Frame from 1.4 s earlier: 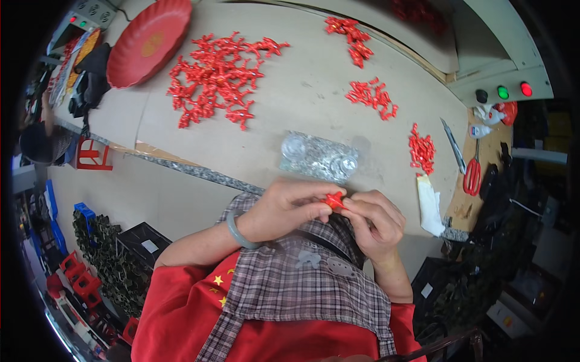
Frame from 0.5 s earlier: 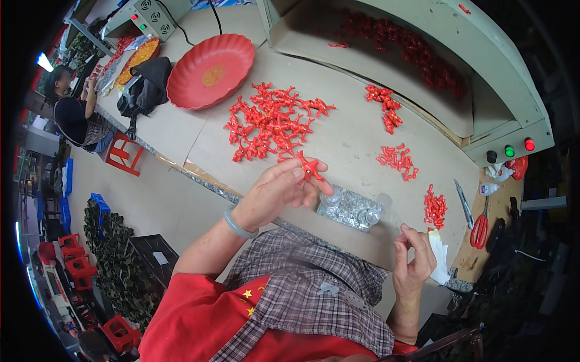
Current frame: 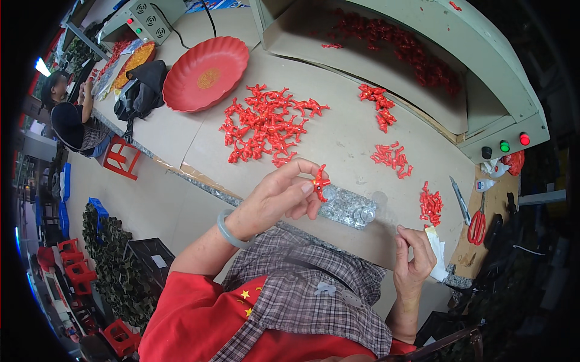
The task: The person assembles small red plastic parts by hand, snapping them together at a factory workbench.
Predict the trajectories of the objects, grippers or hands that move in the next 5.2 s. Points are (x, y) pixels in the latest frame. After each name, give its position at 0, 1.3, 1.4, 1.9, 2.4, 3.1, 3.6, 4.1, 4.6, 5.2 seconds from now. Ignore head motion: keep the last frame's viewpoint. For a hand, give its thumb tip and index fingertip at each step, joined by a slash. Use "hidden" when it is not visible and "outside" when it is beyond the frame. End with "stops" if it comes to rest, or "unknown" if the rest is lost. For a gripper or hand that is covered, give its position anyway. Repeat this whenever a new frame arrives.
red plastic animal figure: (320, 183) (333, 248) (334, 248) (337, 249) (335, 243) hidden hidden hidden hidden hidden
red plastic animal figure body: hidden hidden hidden hidden hidden hidden hidden (371, 112) (346, 214) (346, 252)
small red plastic limb: hidden hidden hidden hidden hidden hidden hidden (405, 172) (409, 189) (379, 220)
left hand: (308, 181)/(325, 180) (335, 248)/(337, 248) (334, 248)/(338, 248) (338, 246)/(340, 247) (336, 243)/(338, 244) (262, 95)/(260, 89) (383, 128)/(384, 123) (367, 115)/(374, 106) (339, 209)/(356, 204) (341, 256)/(353, 250)
right hand: (399, 236)/(401, 228) (340, 255)/(345, 249) (341, 254)/(345, 249) (344, 256)/(347, 251) (344, 250)/(347, 242) (395, 239)/(400, 225) (409, 207)/(411, 197) (417, 176)/(413, 169) (411, 191)/(412, 188) (384, 219)/(381, 215)

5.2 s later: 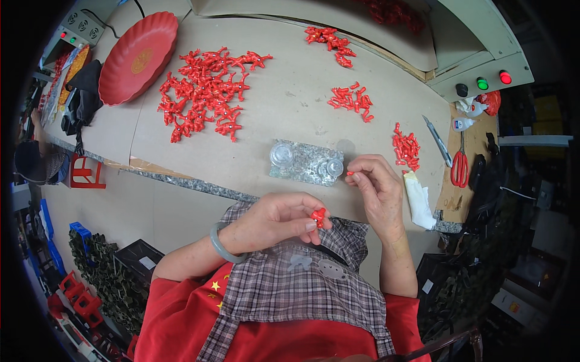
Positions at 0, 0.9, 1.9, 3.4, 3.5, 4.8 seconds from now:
red plastic animal figure body: (318, 216) (320, 215) (316, 193) (314, 199) (314, 199) (314, 191)
small red plastic limb: (350, 174) (339, 173) (335, 192) (342, 175) (341, 175) (325, 194)
left hand: (313, 223)/(326, 213) (316, 222)/(328, 215) (313, 202)/(323, 186) (311, 207)/(321, 193) (311, 207)/(320, 193) (311, 197)/(320, 182)
right hand: (355, 171)/(351, 168) (350, 177)/(347, 168) (340, 196)/(339, 189) (355, 180)/(349, 169) (356, 180)/(349, 169) (330, 198)/(330, 191)

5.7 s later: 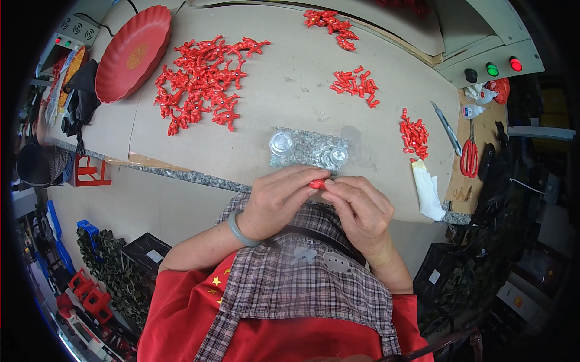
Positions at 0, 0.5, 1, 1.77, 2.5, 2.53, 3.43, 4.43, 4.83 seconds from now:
red plastic animal figure body: (317, 185) (316, 186) (317, 187) (318, 184) (318, 188) (319, 188) (319, 189) (315, 192) (320, 196)
left hand: (315, 187)/(325, 170) (313, 188)/(323, 171) (313, 187)/(321, 172) (313, 187)/(323, 169) (312, 194)/(322, 175) (313, 193)/(323, 175) (315, 194)/(321, 178) (318, 204)/(330, 188) (316, 201)/(329, 191)
right hand: (324, 194)/(332, 182) (320, 194)/(329, 186) (321, 195)/(329, 186) (324, 190)/(332, 182) (330, 195)/(331, 185) (330, 195)/(332, 185) (405, 167)/(410, 159) (379, 162)/(371, 156) (363, 165)/(360, 158)

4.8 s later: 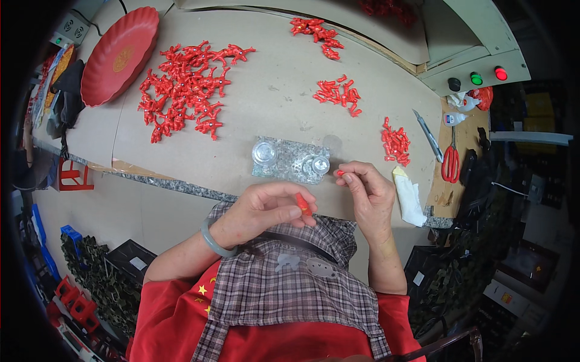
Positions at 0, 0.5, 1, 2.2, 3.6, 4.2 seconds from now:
red plastic animal figure body: (303, 205) (301, 205) (303, 205) (302, 195) stops
small red plastic limb: (340, 173) (327, 172) (325, 172) (351, 170) (317, 201) (317, 204)
left hand: (299, 209)/(311, 200) (300, 217)/(310, 204) (303, 217)/(313, 204) (300, 204)/(309, 187) (302, 200)/(311, 183) (303, 206)/(313, 188)
right hand: (345, 173)/(342, 166) (337, 173)/(333, 165) (339, 174)/(332, 165) (351, 174)/(349, 163) (318, 209)/(322, 196) (316, 209)/(321, 199)

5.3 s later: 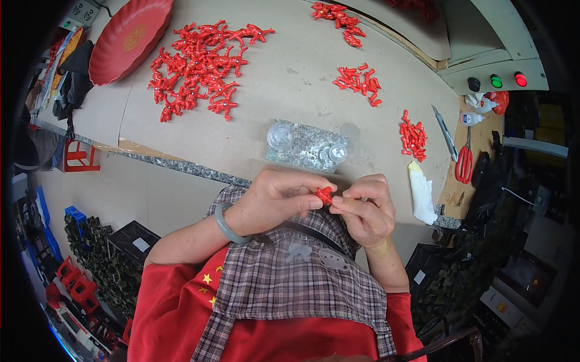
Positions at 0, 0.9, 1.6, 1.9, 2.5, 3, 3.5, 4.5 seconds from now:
red plastic animal figure body: (324, 195) (325, 196) (325, 196) (325, 196) (325, 195) (326, 195) (323, 191) (310, 187)
small red plastic limb: hidden hidden hidden hidden hidden hidden (335, 200) (325, 191)

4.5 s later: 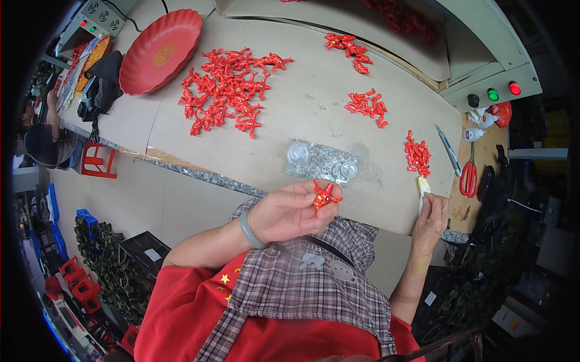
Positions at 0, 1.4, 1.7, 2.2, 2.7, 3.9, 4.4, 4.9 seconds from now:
white tissue with yellow stain: (423, 194) (446, 197) (455, 195) (477, 210) (442, 226) (432, 233) (417, 225) (409, 225)
left hand: (314, 190)/(339, 193) (227, 105)/(235, 79) (255, 115)/(267, 89) (274, 146)/(293, 126) (383, 229)/(402, 220) (377, 229)/(391, 221) (387, 230)/(388, 219) (382, 229)/(383, 223)
right hand: (427, 200)/(429, 196) (423, 204)/(425, 203) (424, 206)/(437, 189) (426, 224)/(450, 198) (388, 232)/(424, 214) (397, 233)/(430, 214) (391, 227)/(422, 231) (387, 228)/(412, 237)

